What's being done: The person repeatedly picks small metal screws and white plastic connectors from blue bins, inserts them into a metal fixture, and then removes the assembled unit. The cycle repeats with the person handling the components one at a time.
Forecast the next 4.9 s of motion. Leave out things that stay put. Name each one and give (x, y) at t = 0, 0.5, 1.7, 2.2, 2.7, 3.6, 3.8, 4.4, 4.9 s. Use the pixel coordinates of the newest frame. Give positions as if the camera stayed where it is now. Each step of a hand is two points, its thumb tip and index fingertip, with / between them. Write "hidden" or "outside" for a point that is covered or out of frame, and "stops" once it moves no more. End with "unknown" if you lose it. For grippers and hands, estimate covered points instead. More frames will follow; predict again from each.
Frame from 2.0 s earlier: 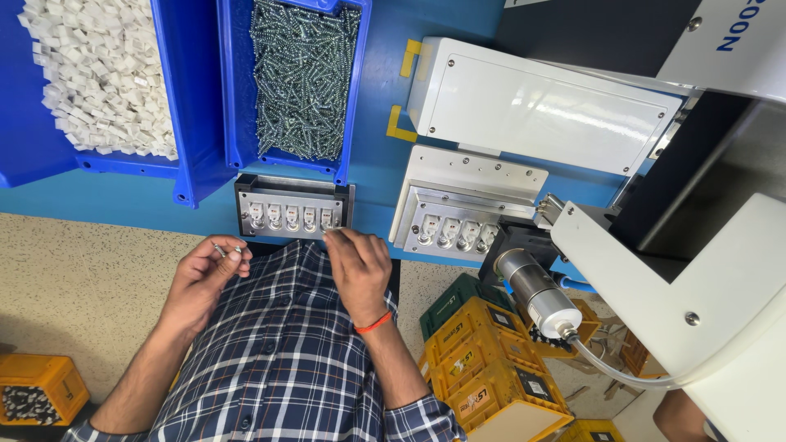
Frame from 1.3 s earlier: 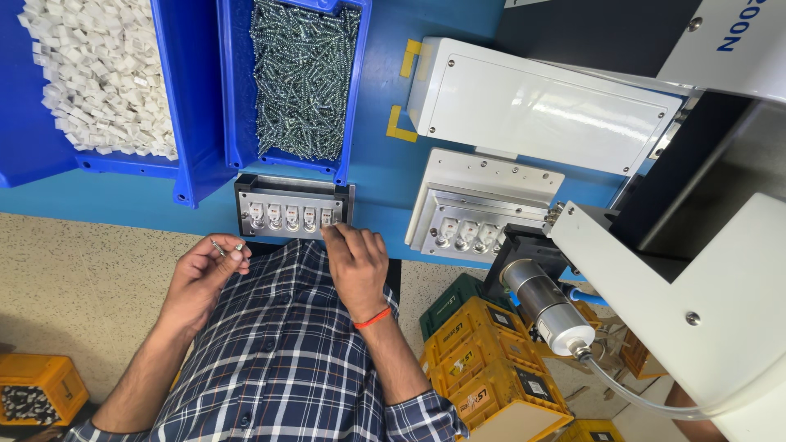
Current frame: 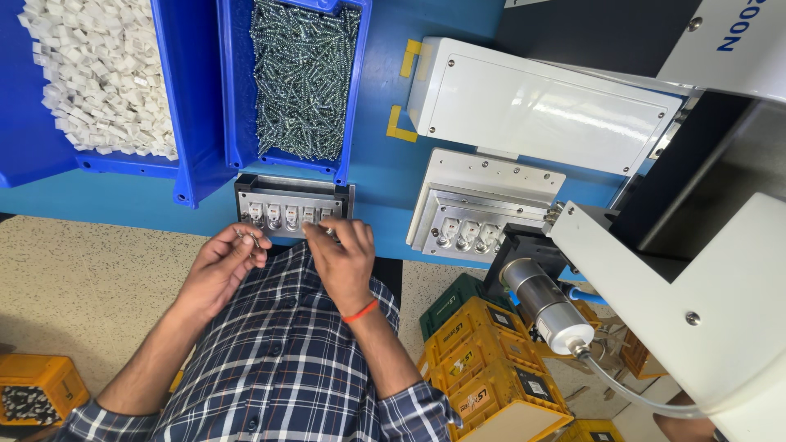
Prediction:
bunch of small metal screws: (254, 241) (264, 244) (255, 255) (229, 243) (237, 246) (241, 241) hidden hidden hidden
left hand: (246, 239)/(259, 238) (256, 244)/(269, 234) (260, 262)/(268, 252) (226, 244)/(237, 237) (238, 247)/(247, 242) (227, 242)/(233, 225) (194, 230)/(200, 221) (196, 132)/(166, 94) (100, 87)/(121, 63)
right hand: (306, 235)/(308, 226) (277, 258)/(280, 243) (264, 263)/(263, 252) (267, 253)/(269, 244) (274, 230)/(266, 216) (249, 253)/(249, 244) (262, 234)/(257, 224) (252, 256)/(271, 243) (298, 270)/(318, 267)

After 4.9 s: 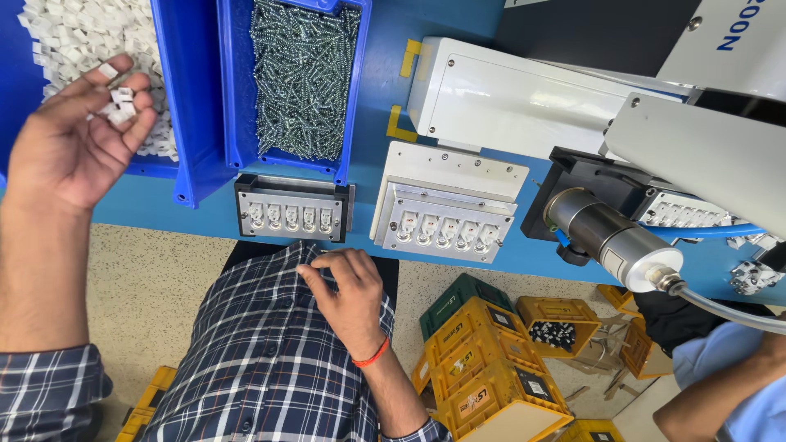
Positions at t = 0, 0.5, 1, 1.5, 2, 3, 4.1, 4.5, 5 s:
handful of white plastic connectors: (119, 103) (83, 147) (192, 256) (105, 155) (127, 219) (230, 250) (249, 250) (248, 251) (277, 261)
left hand: (100, 88)/(121, 65) (62, 125)/(90, 133) (174, 254)/(198, 248) (64, 125)/(91, 108) (119, 209)/(143, 200) (229, 249)/(242, 240) (251, 252)/(261, 243) (253, 256)/(261, 246) (275, 262)/(289, 250)
right hand: (297, 270)/(318, 268) (243, 284)/(261, 269) (197, 284)/(191, 272) (284, 245)/(280, 233) (324, 224)/(325, 216) (326, 225)/(329, 214) (325, 224)/(325, 214) (320, 227)/(327, 213) (302, 259)/(299, 249)

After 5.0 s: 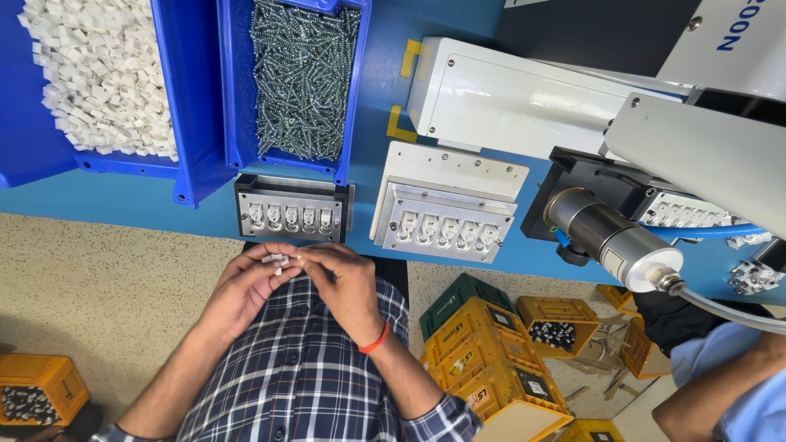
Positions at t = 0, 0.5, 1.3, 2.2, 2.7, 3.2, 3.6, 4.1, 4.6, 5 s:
handful of white plastic connectors: (278, 262) (239, 262) (214, 251) (239, 250) (219, 252) (230, 254) (222, 242) (202, 241) (206, 243) (220, 252)
left hand: (275, 263)/(289, 251) (235, 256)/(252, 243) (225, 254)/(232, 244) (232, 245)/(254, 234) (206, 239)/(222, 248) (222, 248)/(241, 227) (218, 237)/(228, 231) (203, 243)/(213, 230) (206, 244)/(215, 231) (215, 246)/(225, 219)
right hand: (302, 259)/(300, 249) (310, 223)/(308, 215) (310, 217)/(306, 212) (294, 228)/(291, 219) (292, 218)/(290, 214) (237, 260)/(236, 238) (265, 231)/(263, 221) (273, 216)/(271, 211) (225, 250)/(229, 229) (229, 248)/(225, 235)

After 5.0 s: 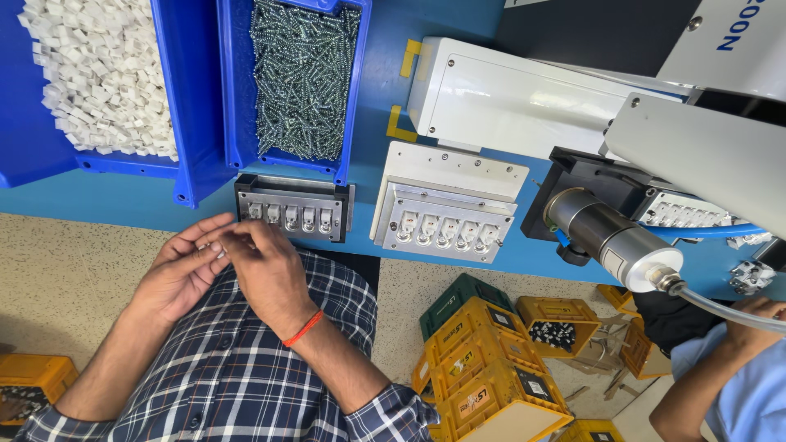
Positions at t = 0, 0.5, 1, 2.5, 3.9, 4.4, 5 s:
metal five-slot fixture plate: (291, 216) (291, 216) (291, 216) (291, 216) (539, 263) (543, 274) (550, 293)
metal five-slot fixture plate: (447, 228) (447, 228) (447, 228) (447, 228) (447, 228) (437, 291) (293, 218)
left hand: (214, 245)/(224, 218) (107, 191)/(60, 156) (227, 230)/(223, 210) (181, 231)/(214, 225) (419, 285)/(427, 244) (426, 299)/(446, 266) (299, 248)/(310, 195)
right hand: (227, 247)/(223, 234) (252, 218)/(252, 213) (254, 207)/(255, 206) (300, 248)/(298, 234) (526, 277)/(550, 255) (602, 263)/(624, 244) (529, 299)/(568, 272)

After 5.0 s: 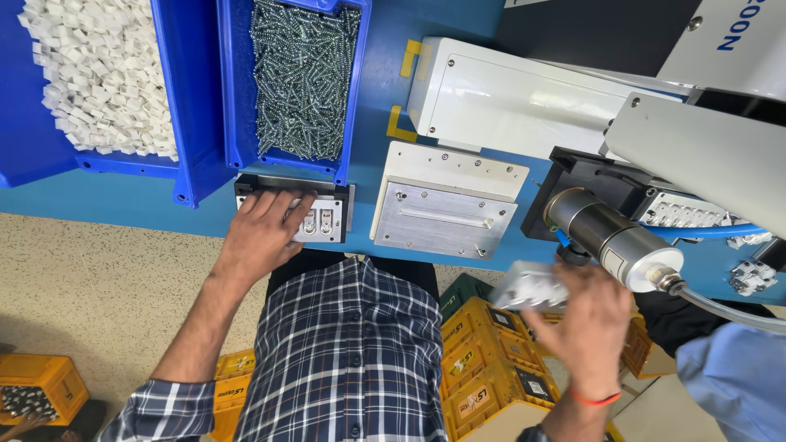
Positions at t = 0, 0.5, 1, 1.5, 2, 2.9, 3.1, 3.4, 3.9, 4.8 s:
metal five-slot fixture plate: (547, 290) (441, 235) (445, 230) (448, 224) stops
bunch of small metal screws: hidden hidden hidden hidden hidden (287, 169) (278, 250) (273, 252) (269, 248) (243, 254)
left hand: (297, 247)/(308, 195) (335, 266)/(328, 224) (367, 267)/(408, 251) (369, 292)/(362, 259) (323, 141)/(311, 103) (273, 169)/(283, 161) (267, 242)/(278, 233) (261, 256)/(269, 242) (255, 244)/(263, 232) (234, 255)/(241, 246)
right hand: (525, 296)/(564, 269) (426, 265)/(437, 204) (423, 266)/(443, 202) (638, 162)/(650, 149) (605, 209)/(627, 195) (334, 286)/(345, 270) (293, 272)/(305, 255) (271, 274)/(276, 261) (270, 275)/(278, 260) (316, 238)/(319, 230)

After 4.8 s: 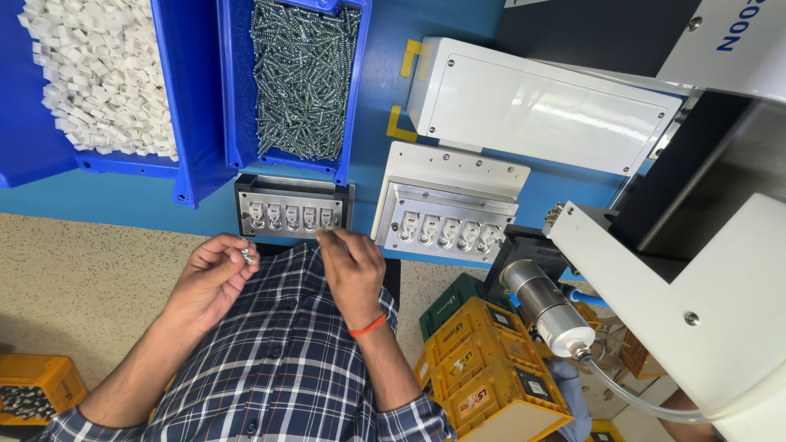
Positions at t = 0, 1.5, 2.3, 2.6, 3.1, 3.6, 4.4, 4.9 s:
bunch of small metal screws: (246, 255) (257, 261) (231, 242) (227, 244) (263, 253) (244, 242) stops
left hand: (237, 256)/(243, 247) (260, 271)/(270, 252) (229, 243)/(246, 247) (225, 246)/(246, 247) (261, 260)/(271, 252) (242, 241)/(258, 241) (240, 253)/(249, 243) (240, 253)/(250, 242)
right hand: (319, 239)/(322, 232) (262, 275)/(272, 259) (303, 244)/(309, 237) (312, 233)/(313, 224) (276, 261)/(273, 244) (290, 245)/(295, 238) (295, 227)/(295, 217) (296, 227)/(297, 218)

